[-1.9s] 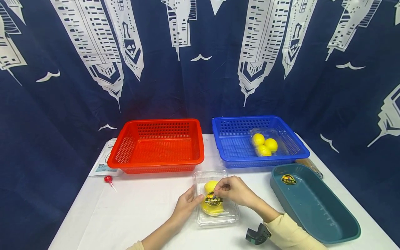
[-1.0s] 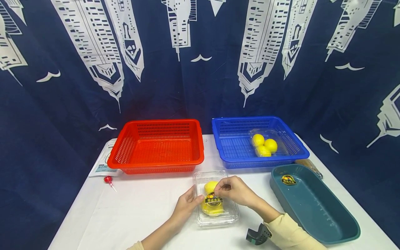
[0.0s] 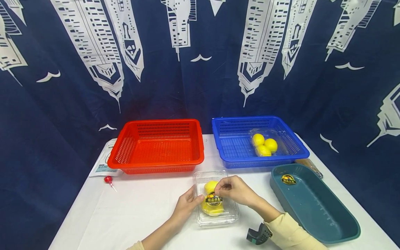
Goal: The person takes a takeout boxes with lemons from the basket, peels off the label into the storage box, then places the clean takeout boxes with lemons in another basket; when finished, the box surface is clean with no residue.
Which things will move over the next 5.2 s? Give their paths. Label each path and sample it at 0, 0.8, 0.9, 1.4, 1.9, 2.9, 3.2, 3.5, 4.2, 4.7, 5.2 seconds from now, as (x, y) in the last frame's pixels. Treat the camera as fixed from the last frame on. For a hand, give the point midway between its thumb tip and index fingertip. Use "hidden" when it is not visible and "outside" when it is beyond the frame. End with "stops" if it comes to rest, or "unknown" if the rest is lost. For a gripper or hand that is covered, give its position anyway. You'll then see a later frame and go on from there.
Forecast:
black and yellow label sticker: (214, 199) (214, 197) (215, 196) (244, 187) (280, 178) (290, 195) stops
right hand: (220, 193) (222, 191) (223, 191) (250, 183) (285, 175) (294, 190) (294, 191) (294, 193) (293, 183) (282, 180) (260, 185)

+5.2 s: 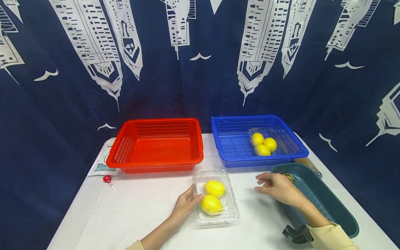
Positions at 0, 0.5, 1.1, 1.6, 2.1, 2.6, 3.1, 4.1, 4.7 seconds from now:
left hand: (203, 189) (203, 189) (202, 189) (201, 189) (201, 184) (213, 173) (227, 159) (230, 148) (230, 148)
right hand: (259, 184) (238, 187) (227, 192) (226, 191) (228, 191) (230, 192) (231, 193) (231, 193) (232, 196)

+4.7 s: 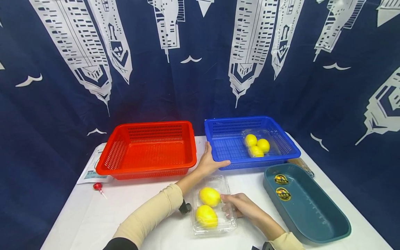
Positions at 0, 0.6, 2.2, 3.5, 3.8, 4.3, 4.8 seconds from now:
clear plastic box with two lemons: (213, 205) (217, 208) (238, 164) (234, 137) (231, 139) (229, 143) (229, 144)
right hand: (226, 199) (229, 201) (252, 157) (245, 131) (244, 133) (240, 138) (243, 140)

